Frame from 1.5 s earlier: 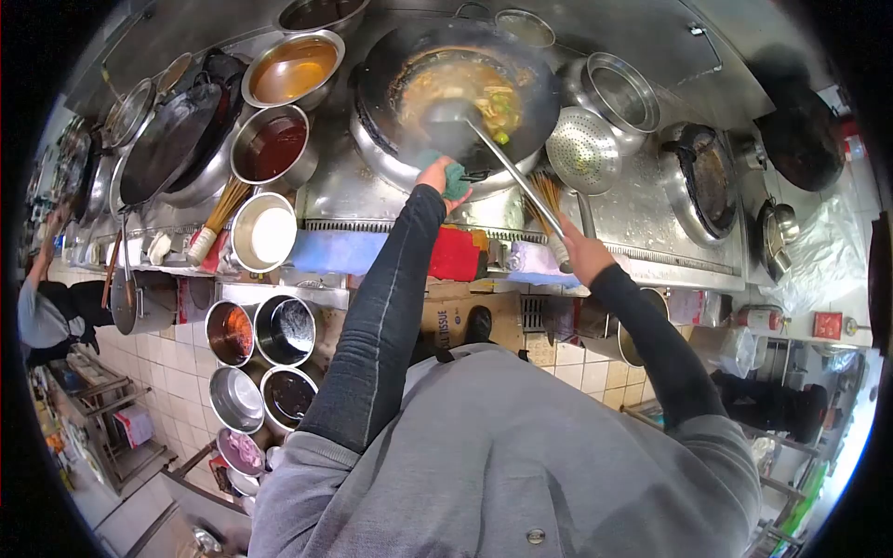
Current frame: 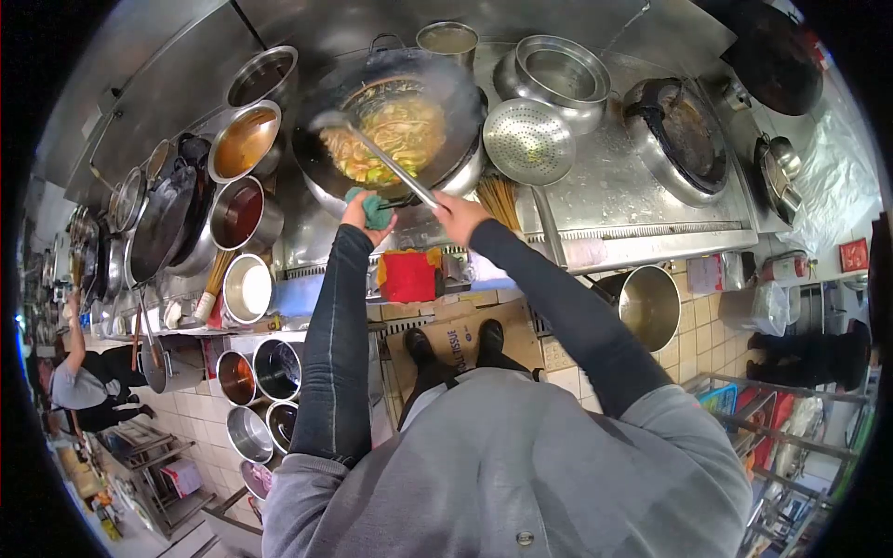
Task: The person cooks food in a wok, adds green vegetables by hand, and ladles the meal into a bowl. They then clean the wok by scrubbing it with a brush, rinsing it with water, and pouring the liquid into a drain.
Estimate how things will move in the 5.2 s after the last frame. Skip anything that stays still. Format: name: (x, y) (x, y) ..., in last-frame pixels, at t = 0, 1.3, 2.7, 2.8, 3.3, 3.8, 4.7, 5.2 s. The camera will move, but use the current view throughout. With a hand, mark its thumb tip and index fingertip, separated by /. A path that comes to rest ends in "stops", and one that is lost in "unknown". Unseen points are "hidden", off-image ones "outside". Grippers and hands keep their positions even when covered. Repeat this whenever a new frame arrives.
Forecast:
large black wok: (392, 126) (384, 154) (544, 306) (570, 371) (673, 507) (703, 516) (701, 541) (680, 487)
long metal ladle with wooden handle: (384, 158) (398, 226) (570, 496) (556, 553) outside outside outside outside
green cloth: (375, 211) (402, 274) (432, 387) (436, 433) (605, 502) (664, 497) (667, 520) (624, 475)
stir-fried noodles with vegetables: (386, 137) (376, 144) (510, 281) (545, 332) (673, 536) (700, 552) (691, 546) (669, 485)
left hand: (371, 189)/(378, 195) (412, 261)/(407, 260) (444, 377)/(451, 387) (462, 420)/(466, 432) (611, 504)/(607, 508) (672, 499)/(666, 501) (678, 520)/(673, 523) (635, 475)/(629, 478)
right hand: (440, 208)/(433, 190) (405, 303)/(414, 279) (548, 517)/(541, 512) outside outside outside outside outside

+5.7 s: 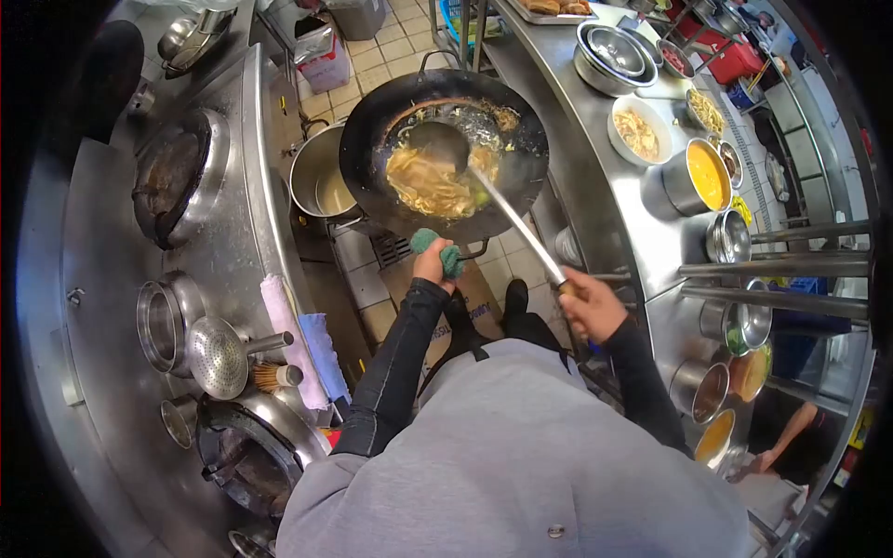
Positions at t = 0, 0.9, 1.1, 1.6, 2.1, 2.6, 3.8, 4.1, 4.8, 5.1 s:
large black wok: (444, 156) (470, 149) (531, 127) (562, 79) (512, 110) (487, 145) (457, 165) (452, 185) (482, 181) (480, 182)
long metal ladle with wooden handle: (508, 213) (537, 234) (651, 230) (746, 203) (710, 203) (585, 169) (482, 246) (488, 243) (690, 204) (687, 196)
green cloth: (438, 250) (443, 255) (485, 238) (538, 172) (477, 210) (468, 247) (446, 231) (431, 250) (444, 273) (443, 270)
stir-fried noodles with vegetables: (437, 179) (463, 159) (529, 124) (560, 88) (491, 120) (480, 155) (436, 184) (437, 172) (654, 95) (660, 134)
left hand: (444, 241)/(447, 245) (449, 242)/(452, 247) (491, 221)/(496, 228) (546, 157)/(543, 163) (479, 192)/(485, 197) (476, 236)/(478, 240) (453, 225)/(443, 225) (438, 239)/(437, 242) (451, 257)/(454, 265) (448, 255)/(451, 261)
right hand: (560, 298)/(559, 270) (593, 295)/(567, 289) (683, 290)/(666, 286) (758, 276)/(740, 256) (691, 282)/(701, 261) (601, 270)/(613, 241) (514, 296)/(505, 286) (544, 312)/(523, 303) (704, 307)/(686, 280) (671, 274)/(682, 254)

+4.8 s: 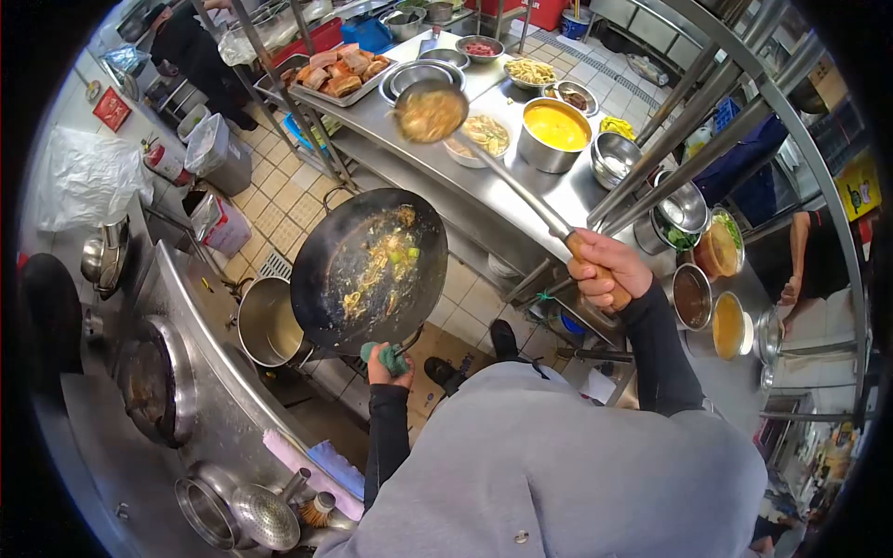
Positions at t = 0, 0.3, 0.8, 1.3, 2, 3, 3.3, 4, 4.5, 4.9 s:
large black wok: (368, 271) (368, 272) (361, 264) (353, 257) (347, 263) (342, 284) (350, 293) (355, 287) (354, 300) (346, 294)
long metal ladle with wooden handle: (507, 179) (524, 166) (508, 194) (405, 288) (413, 276) (418, 314) (389, 315) (417, 292) (401, 326) (420, 317)
green cloth: (384, 359) (382, 357) (376, 348) (370, 334) (368, 331) (367, 356) (365, 352) (379, 367) (356, 364) (360, 380)
stir-fried noodles with vegetables: (430, 114) (474, 133) stops
left hand: (382, 343)/(387, 348) (379, 343)/(384, 346) (372, 332)/(377, 337) (371, 320)/(375, 325) (368, 320)/(372, 322) (371, 347)/(365, 347) (367, 342)/(360, 344) (381, 358)/(380, 358) (359, 355)/(360, 357) (366, 373)/(357, 372)
right hand: (580, 251)/(553, 240) (553, 240)/(556, 214) (549, 273)/(530, 260) (464, 326)/(458, 305) (450, 324)/(447, 308) (463, 350)/(460, 336) (480, 344)/(459, 349) (465, 341)/(460, 323) (474, 341)/(464, 345) (470, 346)/(464, 340)

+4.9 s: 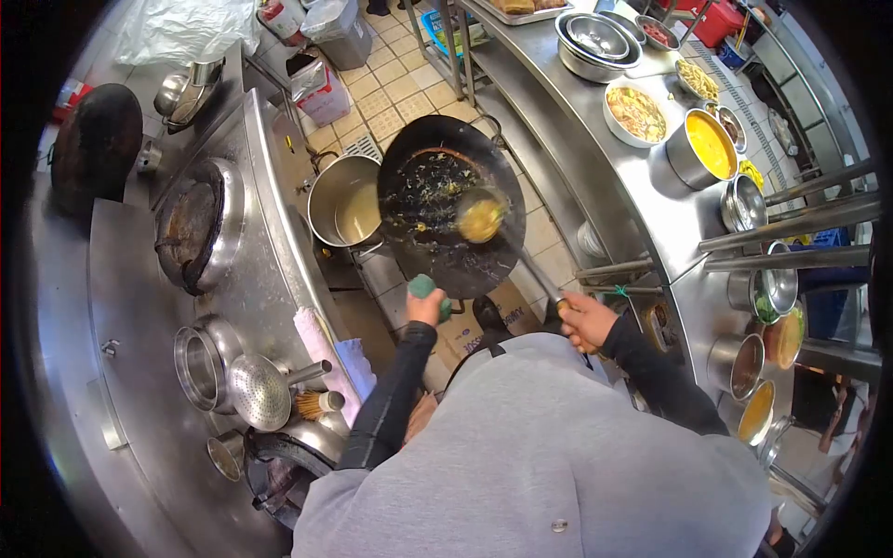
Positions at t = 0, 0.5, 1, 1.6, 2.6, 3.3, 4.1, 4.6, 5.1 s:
large black wok: (451, 204) (465, 221) (483, 202) (476, 232) (289, 485) (300, 494) stops
long metal ladle with wooden handle: (527, 261) (520, 264) (691, 184) (707, 178) (258, 384) (212, 467) (201, 396) (207, 481) (291, 508)
green cloth: (428, 294) (437, 290) (486, 296) (513, 334) (353, 513) (363, 510) (512, 440) (349, 507) (354, 509)
left hand: (439, 291)/(429, 286) (446, 281)/(446, 285) (486, 281)/(491, 286) (508, 315)/(518, 319) (341, 512)/(347, 511) (363, 524)/(353, 505) (497, 433)/(500, 433) (336, 521)/(339, 507) (342, 520)/(346, 505)
right hand: (565, 312)/(558, 302) (595, 322)/(576, 314) (708, 286)/(708, 255) (712, 271)/(714, 252) (343, 396)/(324, 377) (212, 461)/(211, 461) (193, 385)/(194, 384) (193, 461)/(200, 465) (285, 481)/(298, 489)

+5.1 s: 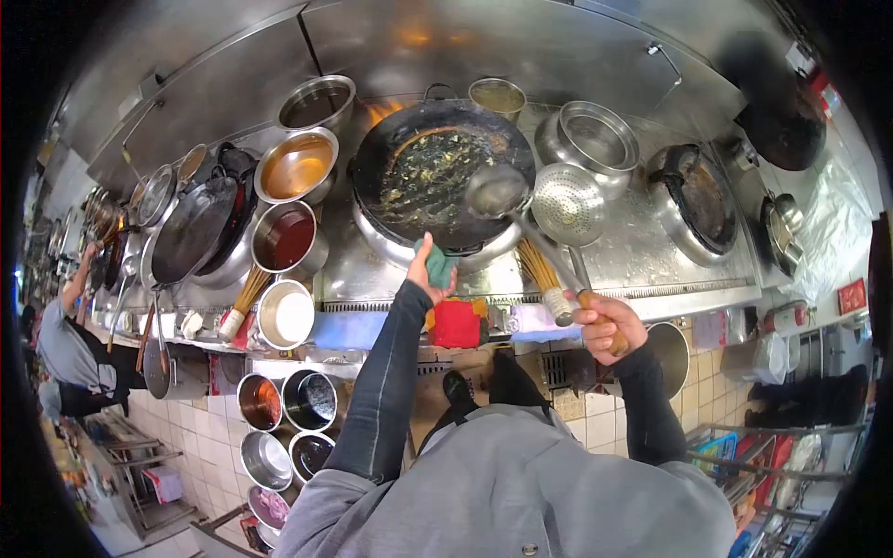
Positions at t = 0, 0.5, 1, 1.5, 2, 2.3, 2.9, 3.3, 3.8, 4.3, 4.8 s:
long metal ladle with wooden handle: (541, 248) (498, 193) (699, 113) (639, 156) (635, 141) (618, 144) (610, 154) (621, 154) (628, 169) (563, 242) (487, 186)
green cloth: (438, 266) (421, 424) (432, 400) (448, 363) (446, 264) (446, 254) (422, 428) (431, 438) (436, 256) (432, 333) (430, 480)
left hand: (429, 242)/(444, 257) (439, 426)/(428, 419) (447, 427)/(436, 423) (450, 354)/(456, 352) (427, 237)/(445, 251) (444, 236)/(447, 241) (430, 425)/(428, 422) (436, 426)/(433, 425) (437, 234)/(443, 247) (420, 312)/(447, 325) (442, 475)/(437, 478)
right hand: (599, 295)/(575, 293) (522, 224)/(519, 227) (688, 142)/(687, 142) (639, 187)/(641, 180) (661, 147)/(658, 143) (669, 164)/(627, 151) (626, 214)/(628, 203) (639, 150)/(639, 149) (684, 196)/(645, 186) (653, 283)/(612, 281) (543, 207)/(516, 210)

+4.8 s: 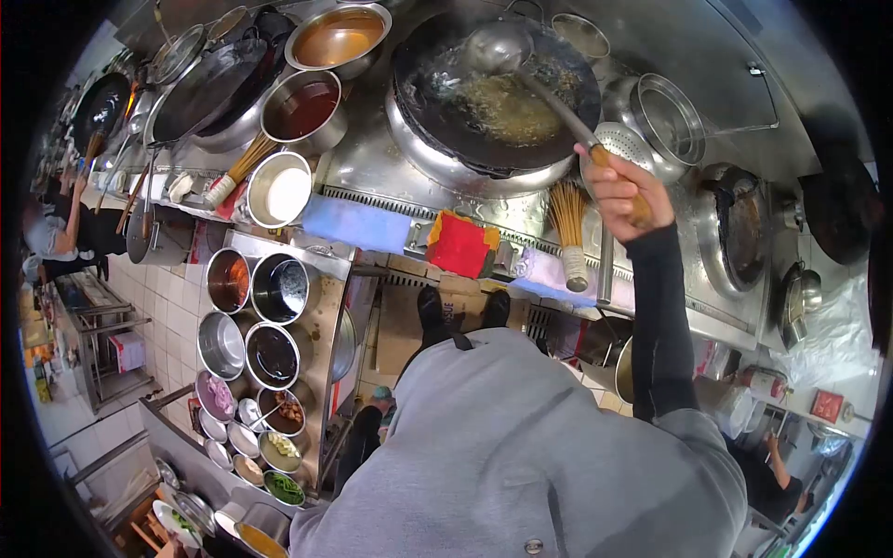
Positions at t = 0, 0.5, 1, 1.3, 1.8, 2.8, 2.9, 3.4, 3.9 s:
long metal ladle with wooden handle: (558, 109) (691, 147) (715, 138) (706, 161) (632, 146) (508, 103) (508, 100) (519, 43) (488, 58)
green cloth: (382, 400) (390, 323) (463, 173) (472, 171) (475, 244) stops
bamboo wok brush: (569, 234) (569, 234) (569, 234) (569, 234) (569, 234) (597, 141) (524, 118) (550, 82) (553, 55)
left hand: (395, 399)/(390, 400) (400, 319)/(402, 318) (470, 139)/(474, 159) (478, 150)/(482, 163) (471, 266)/(480, 225) (465, 88)/(458, 118) (469, 89)/(465, 115) (519, 19)/(497, 36) (453, 52)/(437, 72)
right hand: (615, 157)/(582, 148) (671, 172)/(673, 172) (749, 166)/(739, 158) (755, 218)/(705, 182) (647, 212)/(637, 202) (626, 210)/(637, 178) (572, 154)/(571, 130) (580, 103)/(583, 100) (582, 76)/(586, 75)

